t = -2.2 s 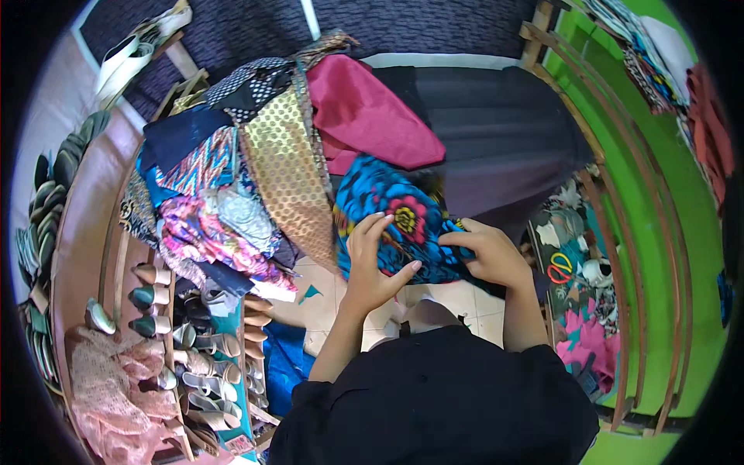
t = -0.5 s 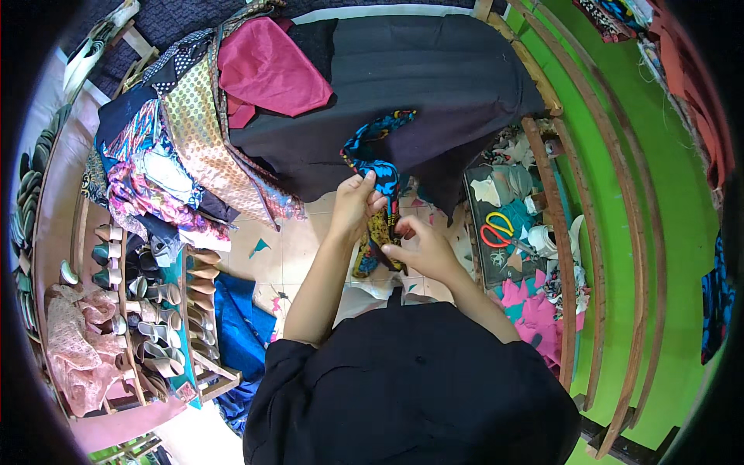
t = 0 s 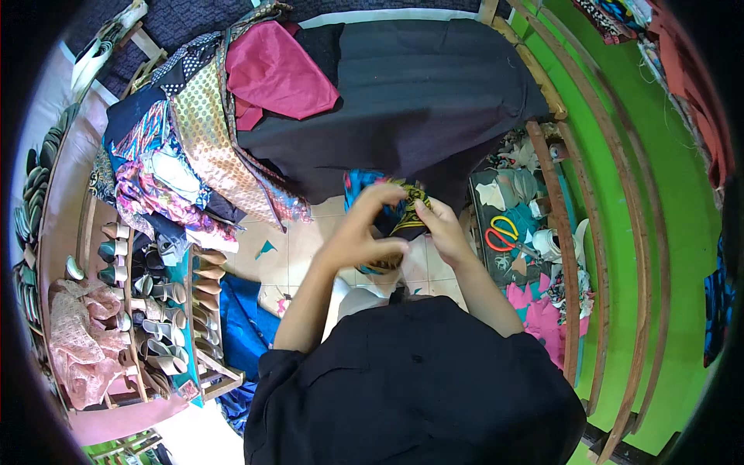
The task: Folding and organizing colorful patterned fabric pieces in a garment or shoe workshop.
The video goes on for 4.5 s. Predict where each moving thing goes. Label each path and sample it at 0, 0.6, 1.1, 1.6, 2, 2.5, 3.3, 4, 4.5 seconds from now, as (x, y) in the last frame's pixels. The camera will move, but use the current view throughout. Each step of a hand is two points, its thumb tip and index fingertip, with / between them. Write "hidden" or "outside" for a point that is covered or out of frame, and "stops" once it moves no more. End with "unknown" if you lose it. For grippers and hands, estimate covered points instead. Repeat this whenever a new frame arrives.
blue floral fabric with yellow and black border: (392, 219) (408, 267) (391, 245) (363, 207) (374, 245) (372, 242) (395, 246) (397, 184) (366, 167)
left hand: (407, 241)/(402, 192) (398, 223)/(399, 226) (370, 201)/(373, 206) (219, 221)/(230, 208) (355, 200)/(361, 204) (333, 192)/(340, 197) (362, 226)/(347, 214) (296, 190)/(303, 178) (260, 198)/(264, 188)
right hand: (417, 206)/(402, 206) (401, 214)/(405, 207) (403, 204)/(405, 202) (502, 151)/(495, 150) (372, 228)/(365, 198) (385, 203)/(384, 188) (404, 208)/(405, 209) (499, 163)/(500, 147) (470, 150)/(459, 153)

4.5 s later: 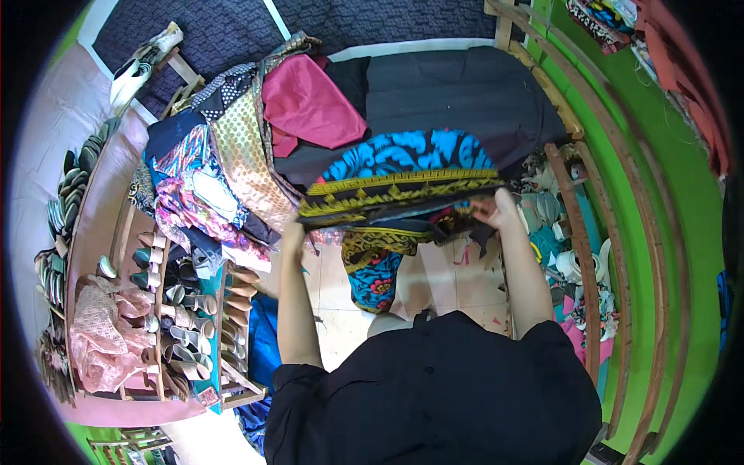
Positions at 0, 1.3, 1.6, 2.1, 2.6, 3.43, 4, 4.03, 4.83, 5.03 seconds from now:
blue floral fabric with yellow and black border: (395, 192) (393, 221) (373, 208) (385, 220) (389, 256) (344, 242) (400, 239) (401, 239) (419, 280) (418, 282)
left hand: (297, 217)/(301, 208) (249, 199)/(247, 191) (202, 206)/(196, 195) (192, 203)/(192, 196) (355, 234)/(319, 175) (231, 166)/(234, 163) (237, 202)/(240, 207) (231, 203)/(233, 208) (412, 254)/(416, 245) (412, 252)/(411, 247)
right hand: (492, 176)/(482, 179) (519, 155)/(521, 143) (554, 154)/(553, 145) (541, 142)/(540, 131) (447, 218)/(440, 200) (444, 266)/(444, 262) (562, 208)/(562, 198) (562, 206)/(563, 197) (447, 280)/(448, 265) (442, 269)/(428, 263)

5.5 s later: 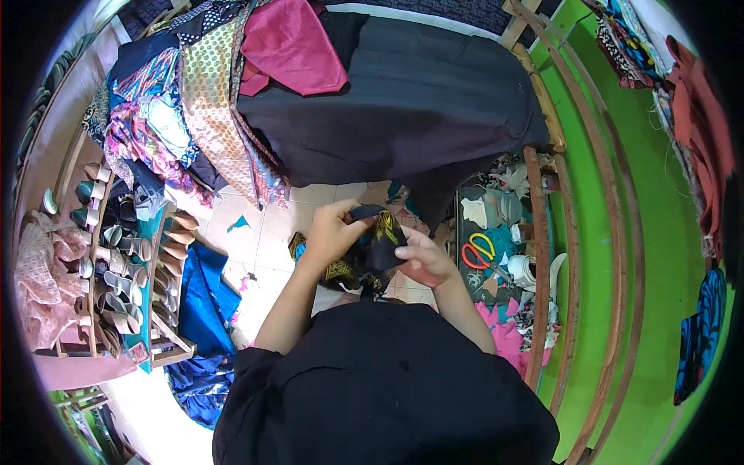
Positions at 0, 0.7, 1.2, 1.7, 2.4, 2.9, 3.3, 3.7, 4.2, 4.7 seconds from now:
blue floral fabric with yellow and black border: (364, 253) (376, 255) (371, 252) (364, 257) (387, 191) (431, 189) (376, 206) (364, 232) (366, 250) (359, 267)
left hand: (370, 221)/(362, 219) (383, 239)/(384, 221) (365, 227)/(369, 213) (372, 249)/(371, 180) (347, 224)/(336, 210) (367, 247)/(365, 239) (272, 201)/(280, 191) (343, 207)/(341, 185) (353, 228)/(330, 221) (344, 276)/(324, 252)
right hand: (399, 245)/(379, 231) (426, 222)/(434, 203) (405, 233)/(398, 214) (362, 232)/(356, 205) (440, 89)/(434, 82) (538, 91)/(531, 81) (491, 134)/(490, 128) (371, 227)/(355, 214) (371, 224)/(370, 215) (371, 280)/(367, 271)

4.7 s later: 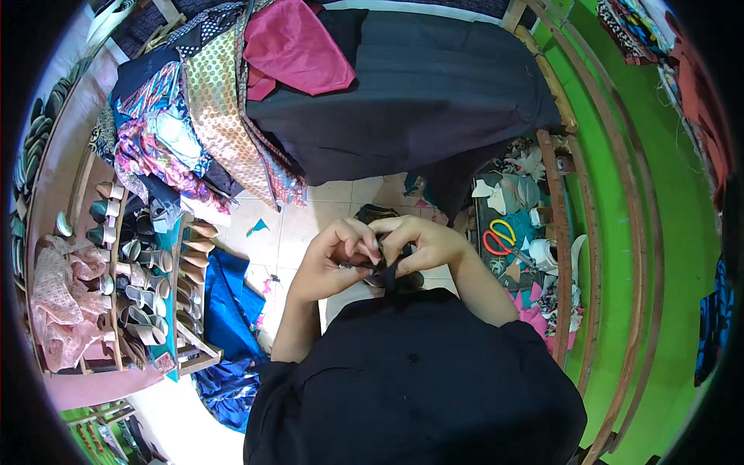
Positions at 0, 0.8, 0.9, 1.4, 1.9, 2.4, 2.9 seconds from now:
blue floral fabric with yellow and black border: (384, 262) (379, 255) (374, 260) (370, 259) (370, 251) (373, 254) (294, 234)
left hand: (369, 272)/(348, 250) (356, 225)/(364, 226) (359, 225)/(367, 224) (352, 226)/(360, 215) (341, 216)/(358, 209) (342, 222)/(340, 214) (117, 154)/(108, 133)
right hand: (396, 274)/(392, 266) (382, 240)/(371, 234) (375, 240)/(363, 234) (365, 224)/(374, 224) (367, 228)/(377, 228) (361, 230)/(367, 221) (386, 251)/(379, 240)

